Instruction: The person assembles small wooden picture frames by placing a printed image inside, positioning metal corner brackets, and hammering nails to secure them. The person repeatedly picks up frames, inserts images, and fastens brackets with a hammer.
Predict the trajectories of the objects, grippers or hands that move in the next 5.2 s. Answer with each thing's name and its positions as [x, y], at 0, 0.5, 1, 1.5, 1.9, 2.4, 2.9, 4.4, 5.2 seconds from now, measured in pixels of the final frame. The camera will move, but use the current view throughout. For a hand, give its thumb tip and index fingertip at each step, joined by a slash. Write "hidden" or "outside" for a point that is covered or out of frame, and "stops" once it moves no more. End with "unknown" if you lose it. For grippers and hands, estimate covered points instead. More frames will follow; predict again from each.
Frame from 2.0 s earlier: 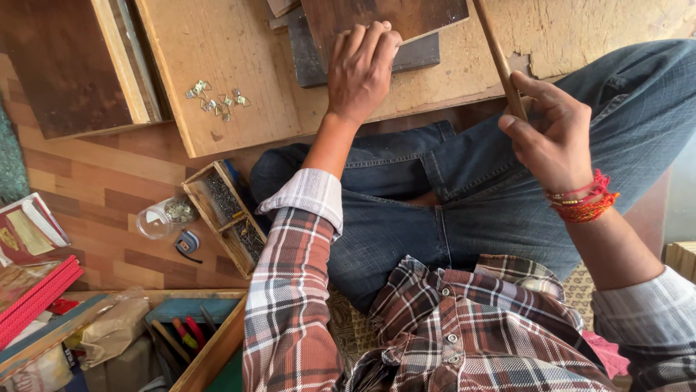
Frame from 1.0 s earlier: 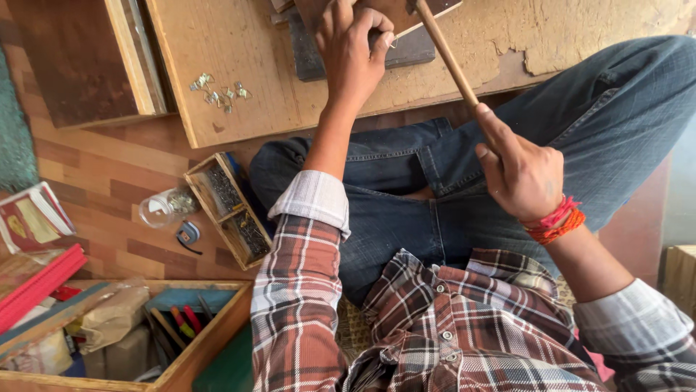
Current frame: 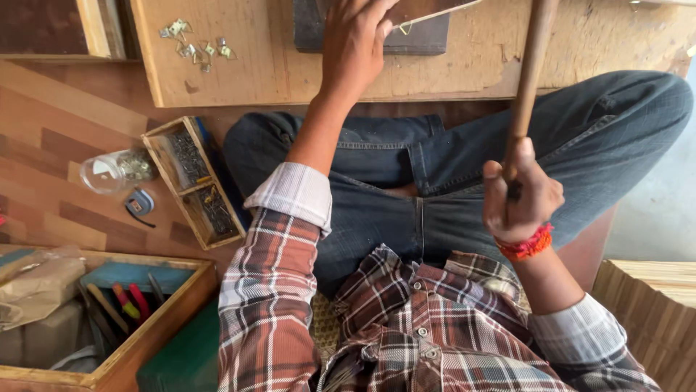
small wooden-handled hammer: [530, 76] [461, 70] [420, 146] [411, 171] stops
wooden frame with blue picture and mottled brown back: [419, 8] outside outside outside outside outside stops
wooden frame with blue picture and dark brown back: [49, 26] [49, 26] [49, 26] [49, 26] [49, 26] [49, 26] outside outside [143, 150]
left hand: [390, 24]/outside [393, 23]/outside [392, 29]/[409, 17] [400, 49]/outside [398, 87]/[376, 10] [103, 74]/[77, 64] [84, 16]/[31, 44] outside [145, 39]/outside
right hand: [488, 152]/[499, 125] [481, 162]/[486, 129] [437, 199]/[435, 160] [466, 34]/outside [557, 7]/outside [441, 91]/[436, 75] [256, 53]/[239, 38] [318, 89]/[320, 92] [207, 75]/[166, 77]

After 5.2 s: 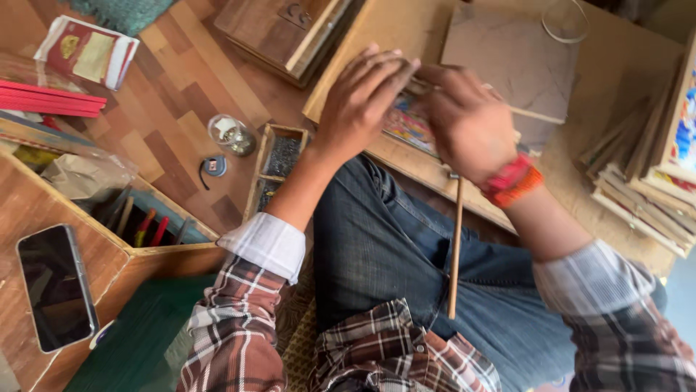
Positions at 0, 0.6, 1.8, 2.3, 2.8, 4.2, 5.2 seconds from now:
small wooden-handled hammer: [456, 245] [456, 245] [456, 245] [456, 245] [456, 245] [522, 189] [548, 203]
wooden frame with blue picture and dark brown back: [411, 118] [434, 112] [429, 130] [481, 123] [539, 115] [511, 148] [501, 151]
small metal hanger bracket: hidden [458, 81] hidden hidden hidden hidden [474, 163]
left hand: [399, 82]/[417, 63] [411, 74]/[424, 64] unknown
right hand: [428, 112]/[418, 100] [463, 71]/[461, 66] [475, 113]/[476, 110] unknown

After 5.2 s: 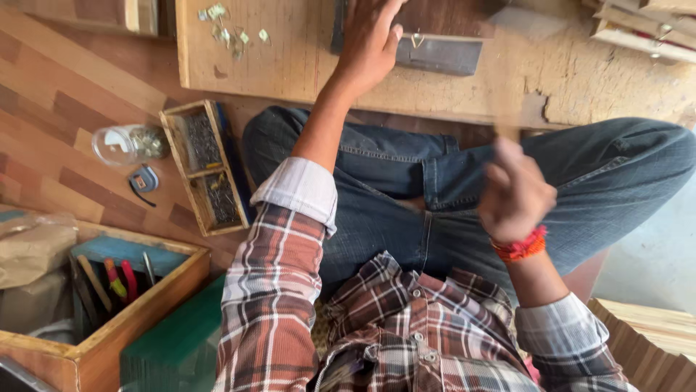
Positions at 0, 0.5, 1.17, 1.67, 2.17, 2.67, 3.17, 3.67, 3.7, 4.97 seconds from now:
small wooden-handled hammer: [506, 98] [444, 127] [417, 181] stops
wooden frame with blue picture and dark brown back: [440, 16] [440, 15] outside hidden hidden hidden outside stops
wooden frame with blue picture and reddish wood-grain back: [76, 13] [76, 13] [76, 13] [110, 18] [83, 38] [124, 1] [231, 32] [91, 137] [93, 127] [235, 63]
left hand: [398, 26]/outside [400, 25]/outside [200, 28]/[169, 15] outside/[104, 9] [129, 87]/[110, 84] [152, 126]/[141, 107] [196, 119]/[209, 113] [193, 101]/[163, 65] [224, 98]/[200, 62] outside
right hand: [496, 155]/[499, 125] [458, 190]/[458, 151] outside [584, 65]/[593, 41] [270, 42]/[261, 19] [284, 26]/[271, 15] outside outside outside outside

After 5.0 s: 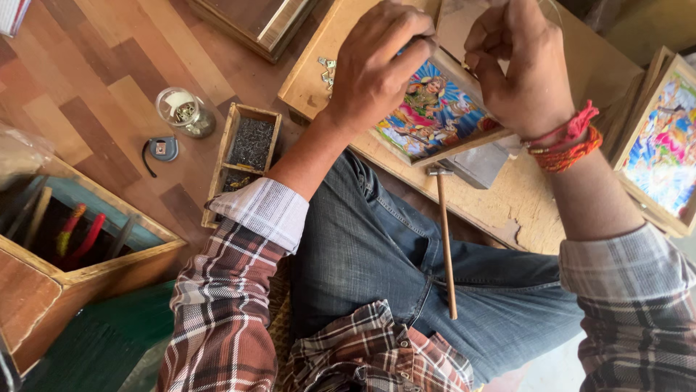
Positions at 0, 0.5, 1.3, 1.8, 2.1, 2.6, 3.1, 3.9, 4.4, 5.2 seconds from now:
small wooden-handled hammer: [447, 242] [447, 242] [447, 242] [447, 242] [447, 242] [447, 242] [447, 242] [501, 193] [486, 186] [505, 186]
wooden frame with blue picture and reddish wood-grain back: [437, 109] [429, 106] [423, 102] [415, 85] [487, 62] [478, 105] [472, 123] [484, 136] [488, 139] [496, 137]
small metal hanger bracket: [468, 65] [483, 49] [458, 149] stops
left hand: [414, 53]/[425, 45] [421, 47]/[426, 38] [410, 42]/[423, 19] [264, 142]/[263, 132] [261, 148]/[263, 129] [256, 141]/[254, 136] [253, 144]/[255, 138] [456, 145]/[454, 140] [454, 144]/[451, 137] [442, 136]/[458, 127]
right hand: [475, 50]/[480, 11] [475, 51]/[484, 6] [486, 94]/[521, 13] [501, 82]/[490, 37] [578, 71]/[594, 37] [477, 155]/[474, 146] [441, 245]/[464, 211] [489, 243]/[503, 224] [482, 236]/[490, 215] [492, 240]/[510, 220]

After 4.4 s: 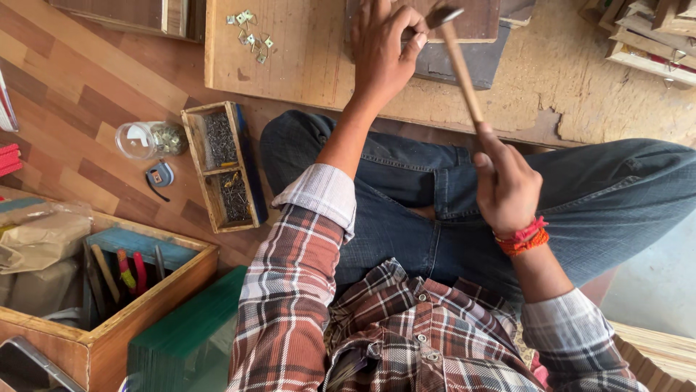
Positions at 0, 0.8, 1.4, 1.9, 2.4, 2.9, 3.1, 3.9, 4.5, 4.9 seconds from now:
small wooden-handled hammer: [465, 87] [489, 78] [424, 154] [425, 170] stops
wooden frame with blue picture and reddish wood-grain back: [446, 17] [441, 18] [424, 4] outside outside stops
wooden frame with red picture: [117, 15] [117, 15] [117, 15] [117, 15] [117, 15] [144, 25] [144, 26] outside [279, 53] [181, 145]
left hand: [425, 35]/[415, 29] [405, 32]/[420, 10] [375, 14]/outside [399, 34]/outside [176, 30]/[152, 21] [151, 0]/[129, 13] [152, 18]/[144, 26] [164, 74]/[142, 53] [233, 103]/[273, 90] [226, 70]/[185, 35]
right hand: [482, 152]/[485, 122] [494, 155]/[502, 128] [439, 192]/[439, 163] [496, 74]/[509, 58] [583, 45]/[570, 40] [311, 30]/[297, 13] [268, 5]/outside outside outside outside

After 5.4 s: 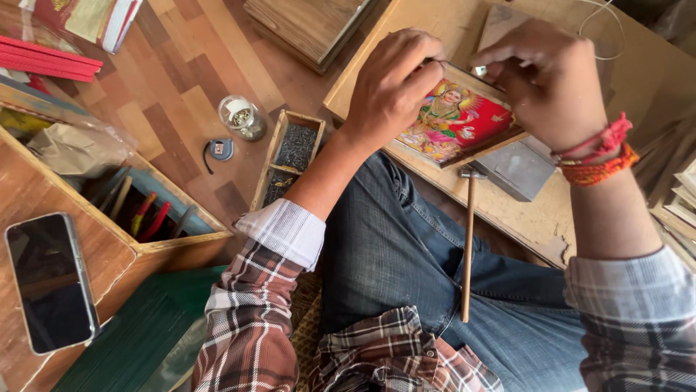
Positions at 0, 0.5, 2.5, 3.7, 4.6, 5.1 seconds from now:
small wooden-handled hammer: [469, 245] [469, 245] [469, 245] [480, 241] [545, 191] [502, 196]
wooden frame with red picture: [455, 118] [438, 114] [605, 84] [533, 141] [524, 143] [530, 149]
small metal hanger bracket: [480, 71] hidden hidden hidden hidden [475, 158]
left hand: [433, 74]/[433, 70] [434, 72]/[433, 68] [303, 150]/[303, 144] [486, 149]/[484, 143] [475, 151]/[475, 146] [469, 146]/[484, 137]
right hand: [501, 65]/[486, 57] [483, 66]/[483, 37] [659, 94]/[679, 66] [481, 292]/[492, 257] [535, 258]/[549, 234] [514, 259]/[521, 237]

